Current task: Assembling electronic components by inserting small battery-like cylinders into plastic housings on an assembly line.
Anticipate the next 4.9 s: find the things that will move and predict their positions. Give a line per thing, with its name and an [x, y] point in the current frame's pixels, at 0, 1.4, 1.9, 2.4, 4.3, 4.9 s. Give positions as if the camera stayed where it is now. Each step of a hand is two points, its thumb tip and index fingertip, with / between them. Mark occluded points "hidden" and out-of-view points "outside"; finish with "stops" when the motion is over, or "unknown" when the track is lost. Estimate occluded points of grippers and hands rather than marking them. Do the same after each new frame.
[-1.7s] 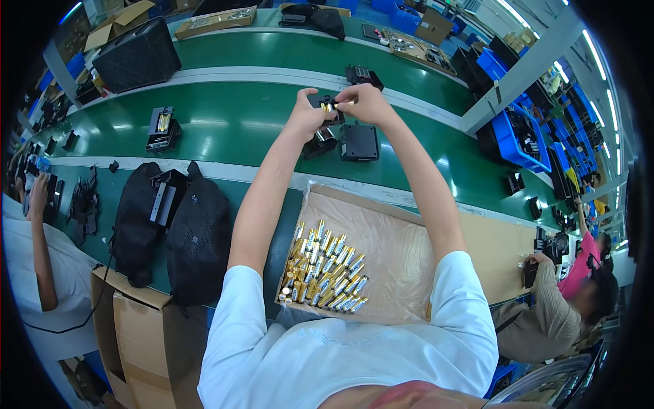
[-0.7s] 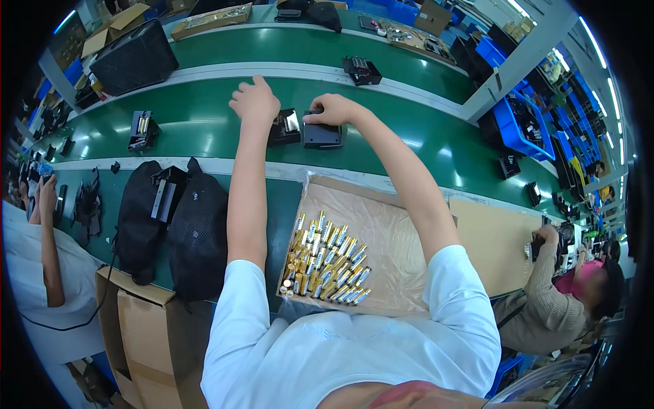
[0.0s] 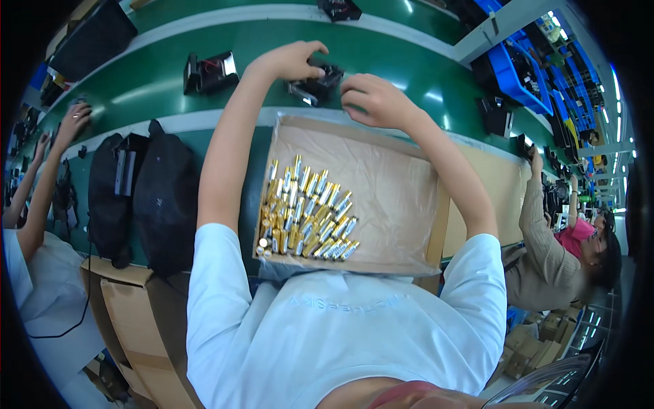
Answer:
black plastic housing: [315, 84] [283, 74] [297, 63] [319, 53] [306, 43] [251, 57]
black plastic housing: [496, 117] [496, 117] [496, 117] [496, 117] [496, 117] [390, 65]
handful of gold batteries: hidden [274, 254] [270, 180] [330, 41] [314, 43] [260, 49]
left hand: [311, 71]/[319, 52] [299, 45]/[299, 32] [301, 49]/[298, 41] [323, 44]/[321, 40] [297, 46]/[290, 26] [344, 77]/[356, 67]
right hand: [348, 110]/[346, 103] [284, 254]/[274, 246] [275, 194]/[277, 190] [326, 41]/[337, 53] [313, 48]/[321, 36] [415, 114]/[405, 96]

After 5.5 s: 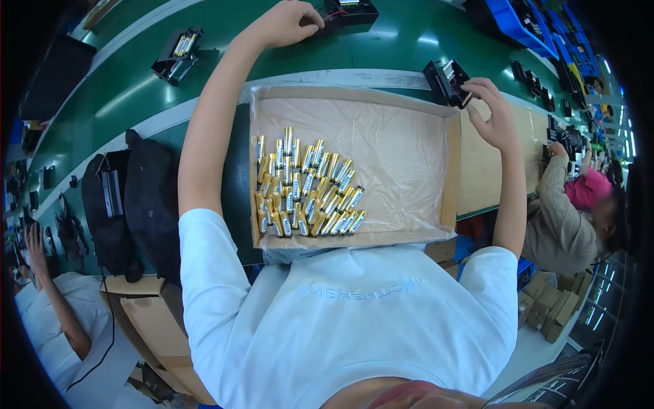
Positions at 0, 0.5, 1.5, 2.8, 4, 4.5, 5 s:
black plastic housing: [345, 12] [307, 30] [308, 17] [291, 12] [284, 6] [276, 24] [238, 39]
handful of gold batteries: hidden [310, 199] [329, 23] outside [305, 2] hidden hidden
left hand: [311, 36]/[311, 33] [290, 41]/[290, 38] [300, 2]/[310, 8] outside [306, 4]/outside outside outside
right hand: [464, 111]/[456, 95] [329, 201]/[317, 197] [346, 32]/[349, 28] outside outside [300, 10]/[298, 5] [278, 220]/[270, 214]

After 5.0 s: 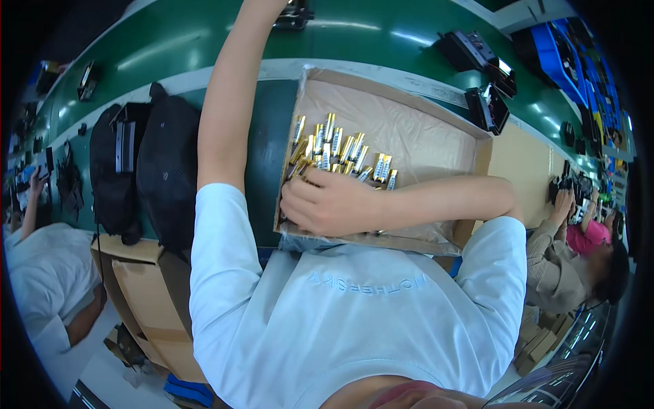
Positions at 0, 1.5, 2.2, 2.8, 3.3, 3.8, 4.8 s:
black plastic housing: [291, 14] [136, 44] stops
black plastic housing: [465, 49] [370, 27] outside outside outside outside outside
handful of gold batteries: [293, 194] [342, 96] [386, 10] outside outside outside outside
left hand: outside outside/[326, 8] [351, 5]/outside outside outside outside outside
right hand: [298, 207]/[292, 200] [345, 114]/[354, 112] [372, 6]/[389, 15] outside outside outside outside

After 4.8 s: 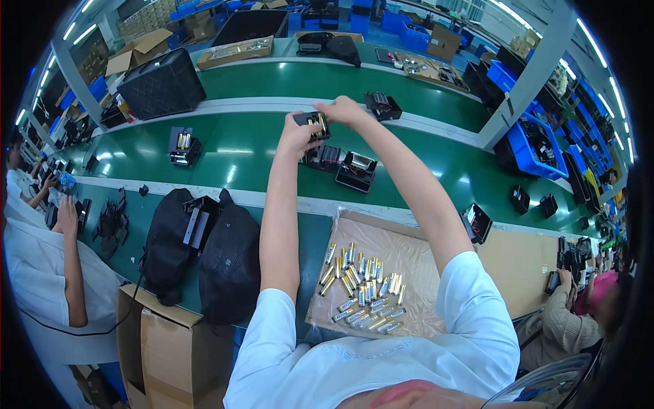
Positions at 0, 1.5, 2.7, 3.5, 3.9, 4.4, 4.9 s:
black plastic housing: [312, 129] [191, 147] stops
black plastic housing: [344, 167] [349, 159] [378, 155] [353, 138] [340, 135] [321, 133] [295, 146]
handful of gold batteries: hidden [369, 266] [385, 125] [357, 125] [339, 118] [322, 110] [282, 121]
left hand: [319, 129]/[304, 114] [346, 146]/[343, 136] [374, 118]/[379, 123] [356, 120]/[342, 108] [346, 126]/[328, 104] [326, 114]/[315, 98] [282, 125]/[274, 117]
right hand: [317, 105]/[330, 116] [388, 265]/[379, 263] [391, 131]/[385, 121] [366, 134]/[371, 133] [351, 116]/[355, 115] [326, 108]/[325, 108] [370, 258]/[359, 254]

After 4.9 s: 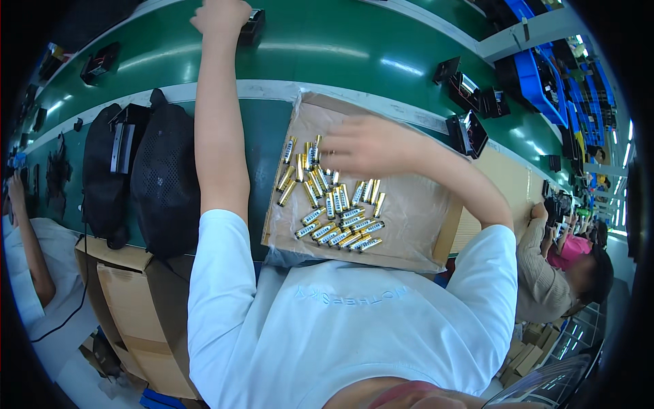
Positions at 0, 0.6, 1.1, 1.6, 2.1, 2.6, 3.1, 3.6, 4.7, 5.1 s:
black plastic housing: [250, 26] [96, 35] stops
black plastic housing: [458, 84] [458, 84] [440, 74] [388, 54] [360, 46] [339, 40] [328, 31] [316, 25] [236, 32] [236, 32]
black plastic housing: [493, 103] [493, 103] [493, 103] [493, 103] [493, 103] [493, 103] [493, 103] [493, 103] [377, 40] [379, 38]
handful of gold batteries: outside [173, 29] [173, 29] [173, 29] [173, 29] [173, 29] [173, 29] [173, 29] hidden hidden
handful of gold batteries: hidden [317, 165] [324, 150] [375, 40] [385, 18] [351, 22] [333, 15] [322, 13] hidden hidden
handful of gold batteries: hidden hidden hidden hidden hidden hidden hidden hidden [293, 155] [305, 141]
left hand: [233, 4]/outside [351, 21]/outside [397, 45]/[401, 42] [366, 11]/[372, 18] [348, 13]/[343, 16] [343, 15]/[330, 8] [338, 20]/[319, 4] [308, 10]/outside [327, 36]/[351, 21] [357, 31]/[357, 11]
right hand: [342, 155]/[328, 150] [327, 170]/[320, 148] [339, 149]/[336, 143] [387, 30]/[381, 27] [375, 19]/[374, 22] [354, 29]/[364, 34] [346, 8]/[352, 14] [328, 24]/[328, 16] [300, 156]/[296, 142] [316, 141]/[317, 132]

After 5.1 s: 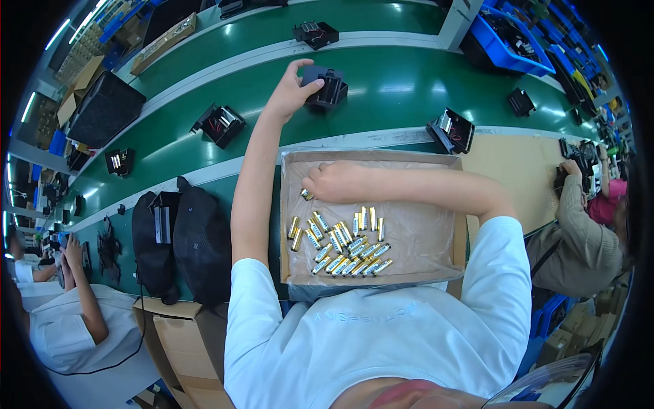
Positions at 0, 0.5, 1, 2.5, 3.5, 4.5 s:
black plastic housing: [324, 88] [328, 98] [331, 92] [319, 88] [235, 122] [235, 122]
black plastic housing: hidden [509, 99] [509, 99] [509, 99] [509, 99] [372, 94]
handful of gold batteries: [307, 193] [332, 88] [350, 63] [329, 77] [236, 115] [236, 115]
handful of gold batteries: hidden hidden hidden hidden [342, 229] [355, 79]
left hand: [317, 83]/[311, 65] [330, 78]/[329, 67] [321, 68]/[322, 68] [330, 90]/[313, 66] [402, 87]/[414, 69] [347, 67]/[353, 72]
right hand: [317, 190]/[316, 183] [340, 79]/[325, 75] [341, 74]/[341, 75] [321, 72]/[320, 69] [349, 225]/[346, 220] [364, 77]/[362, 74]

